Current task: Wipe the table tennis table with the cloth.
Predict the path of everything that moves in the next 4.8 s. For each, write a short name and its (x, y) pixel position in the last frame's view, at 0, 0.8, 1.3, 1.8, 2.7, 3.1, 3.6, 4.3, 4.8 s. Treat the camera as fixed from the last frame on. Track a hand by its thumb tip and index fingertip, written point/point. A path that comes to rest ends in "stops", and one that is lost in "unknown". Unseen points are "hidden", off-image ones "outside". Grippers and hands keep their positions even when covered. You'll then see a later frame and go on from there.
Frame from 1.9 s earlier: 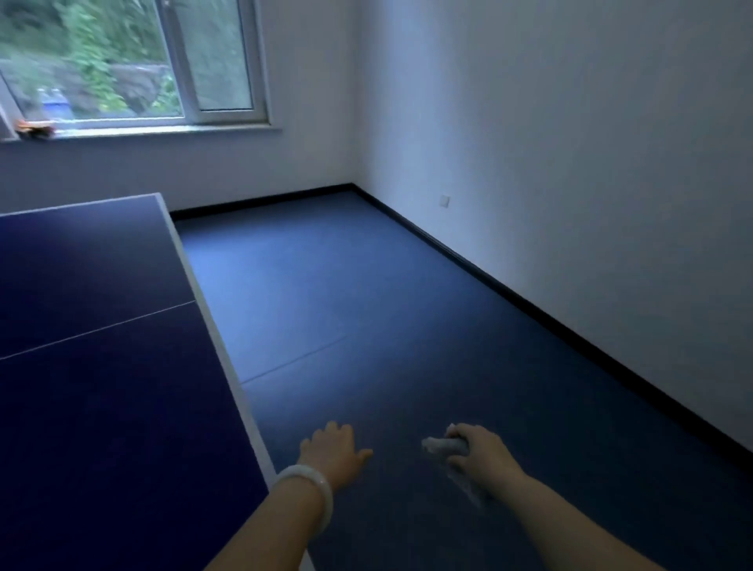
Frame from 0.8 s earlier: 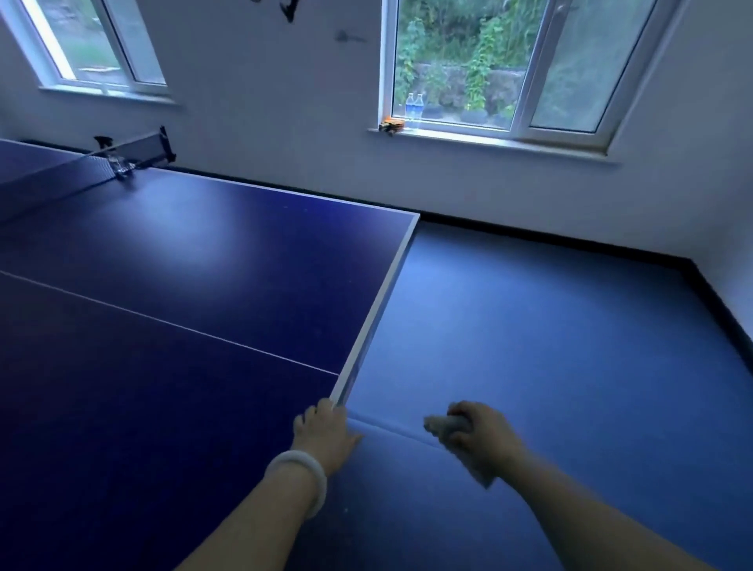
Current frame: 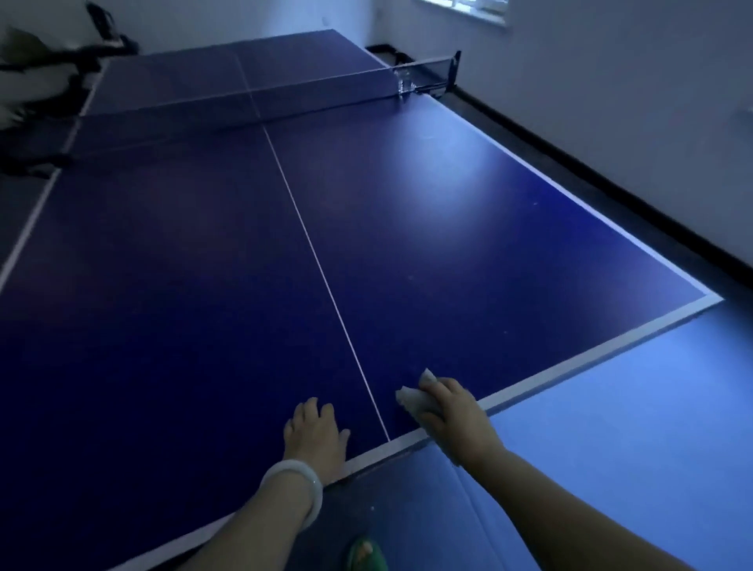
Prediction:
grey cleaning cloth: (424, 407) (415, 348) (367, 311) (417, 369) (507, 361) (480, 350) (439, 322) (383, 290) (435, 322)
left hand: (346, 423)/(329, 402) (327, 384)/(303, 367) (323, 384)/(301, 364) (322, 383)/(301, 364) (381, 348)/(340, 347) (380, 352)/(340, 352) (378, 351)/(340, 352) (380, 349)/(341, 351) (381, 354)/(343, 357)
right hand: (419, 406)/(418, 385) (402, 359)/(404, 330) (348, 319)/(350, 292) (402, 379)/(400, 351) (495, 367)/(481, 352) (468, 363)/(449, 340) (429, 334)/(412, 312) (372, 299)/(358, 278) (423, 333)/(409, 311)

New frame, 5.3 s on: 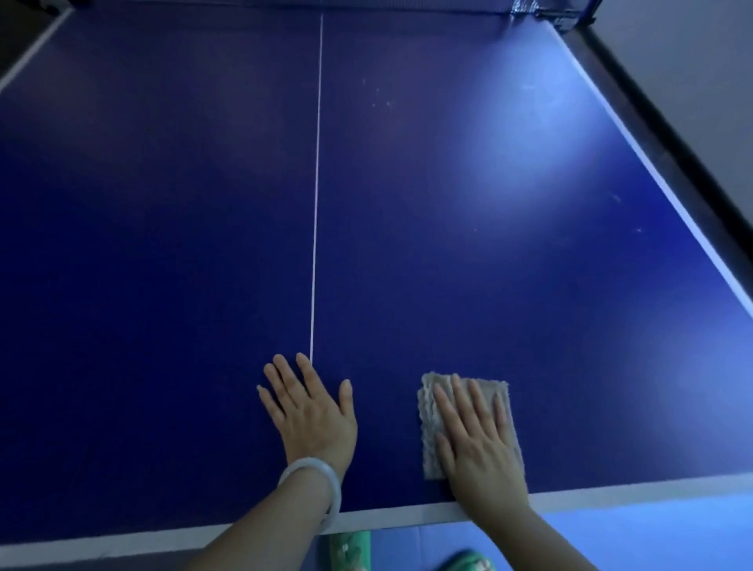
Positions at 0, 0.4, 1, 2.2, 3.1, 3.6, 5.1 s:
grey cleaning cloth: (469, 426) (554, 440) (619, 431) (554, 315) (569, 356) (478, 381) (527, 389)
left hand: (342, 382)/(295, 360) (464, 366)/(433, 331) (505, 379)/(458, 352) (503, 373)/(459, 347) (498, 376)/(459, 347) (350, 416)/(291, 414) (346, 423)/(293, 410)
right hand: (444, 431)/(445, 387) (530, 441)/(538, 400) (595, 437)/(586, 392) (543, 316)/(527, 284) (551, 353)/(557, 316) (456, 388)/(450, 346) (499, 385)/(505, 343)

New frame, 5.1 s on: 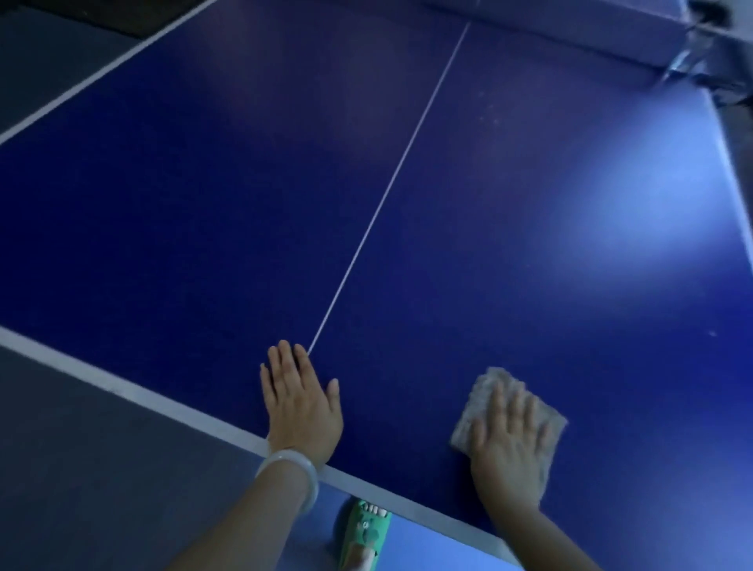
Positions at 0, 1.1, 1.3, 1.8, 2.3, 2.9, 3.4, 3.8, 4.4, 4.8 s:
grey cleaning cloth: (511, 431) outside outside (748, 500) (733, 465) (742, 395) (735, 357) (748, 307) (699, 337) (602, 289)
left hand: (332, 383)/(294, 352) (615, 460)/(566, 415) (619, 459)/(566, 414) (621, 455)/(563, 415) (622, 451)/(559, 415) (662, 439)/(612, 445) (657, 437)/(607, 441) (661, 437)/(605, 442) (653, 438)/(601, 445) (650, 437)/(599, 444)
right hand: (485, 414)/(508, 379) outside/(748, 562) outside (723, 506)/(701, 459) (715, 482)/(686, 433) (735, 408)/(700, 372) (731, 371)/(695, 341) (727, 305)/(723, 274) (685, 342)/(666, 309) (594, 298)/(573, 268)

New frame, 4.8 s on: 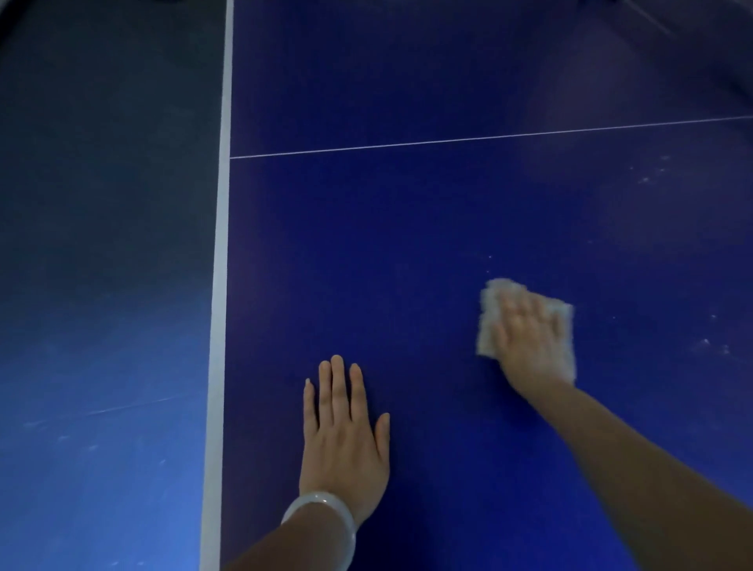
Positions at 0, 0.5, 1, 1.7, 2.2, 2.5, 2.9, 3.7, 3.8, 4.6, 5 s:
grey cleaning cloth: (526, 330) (563, 452) (650, 455) (689, 483) (696, 431) (712, 383) (652, 493) outside (702, 478) (662, 379) (661, 308)
left hand: (381, 413)/(349, 374) (382, 417)/(348, 376) (441, 414)/(412, 369) (521, 421)/(469, 387) (520, 419)/(465, 388) (523, 419)/(468, 385) (522, 420)/(469, 388) (524, 418)/(470, 384) (521, 416)/(469, 384) (459, 321)/(415, 295) (456, 320)/(414, 298)
right hand: (507, 326)/(518, 284) (539, 451)/(533, 403) (622, 435)/(642, 394) (665, 476)/(660, 421) (669, 416)/(696, 377) (689, 374)/(703, 336) (622, 501)/(604, 443) (736, 463)/(732, 422) (678, 468)/(672, 418) (638, 366)/(652, 329) (628, 300)/(652, 264)

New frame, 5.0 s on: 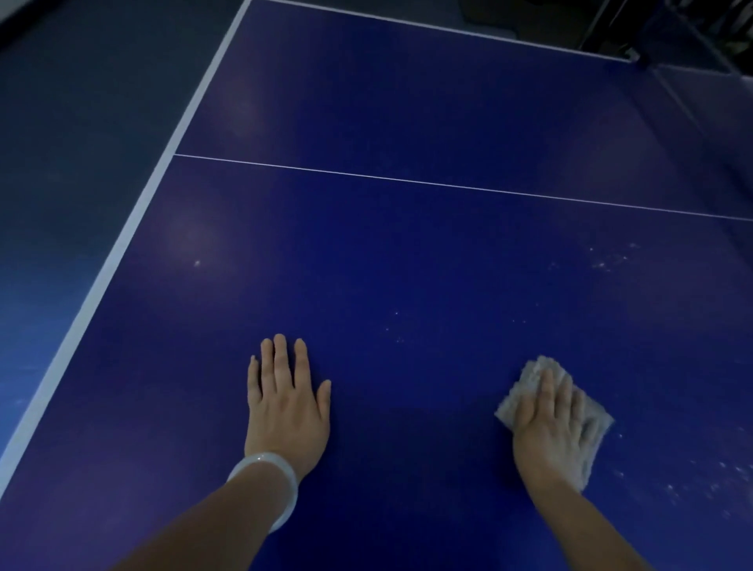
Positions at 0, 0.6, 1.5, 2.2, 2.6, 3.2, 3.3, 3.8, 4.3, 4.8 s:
grey cleaning cloth: (555, 417) (497, 359) (467, 462) (589, 518) outside outside (651, 529) (683, 491) (703, 490) outside
left hand: (323, 378)/(295, 342) (321, 380)/(294, 348) (322, 382)/(293, 348) (485, 476)/(454, 427) (497, 492)/(458, 442) stops
right hand: (525, 397)/(559, 365) (476, 340)/(503, 313) (445, 477)/(442, 419) (566, 505)/(582, 458) outside (710, 544)/(743, 514) (628, 514)/(642, 468) (662, 467)/(687, 438) (680, 464)/(707, 441) outside

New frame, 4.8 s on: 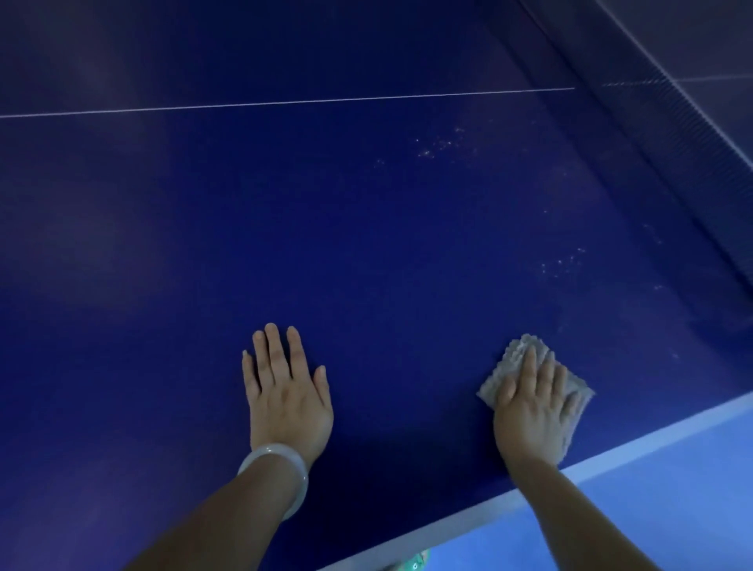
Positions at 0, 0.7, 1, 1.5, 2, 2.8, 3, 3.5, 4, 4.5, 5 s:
grey cleaning cloth: (537, 391) (571, 426) (596, 427) (563, 396) (558, 341) (600, 273) (506, 279) (568, 337) (653, 373) (750, 360) outside
left hand: (316, 369)/(285, 337) (443, 340)/(418, 301) (480, 340)/(435, 307) (481, 337)/(436, 309) (477, 340)/(434, 313) (476, 339)/(433, 315) (478, 338)/(434, 313) (480, 337)/(436, 310) (525, 333)/(488, 303) (570, 311)/(529, 288) (566, 312)/(528, 288)
right hand: (521, 379)/(543, 350) (547, 424)/(555, 387) (573, 427)/(572, 387) (538, 395)/(537, 355) (537, 342)/(535, 306) (584, 260)/(600, 242) (487, 280)/(488, 246) (547, 340)/(542, 304) (635, 372)/(627, 338) (730, 351)/(743, 325) (741, 316)/outside

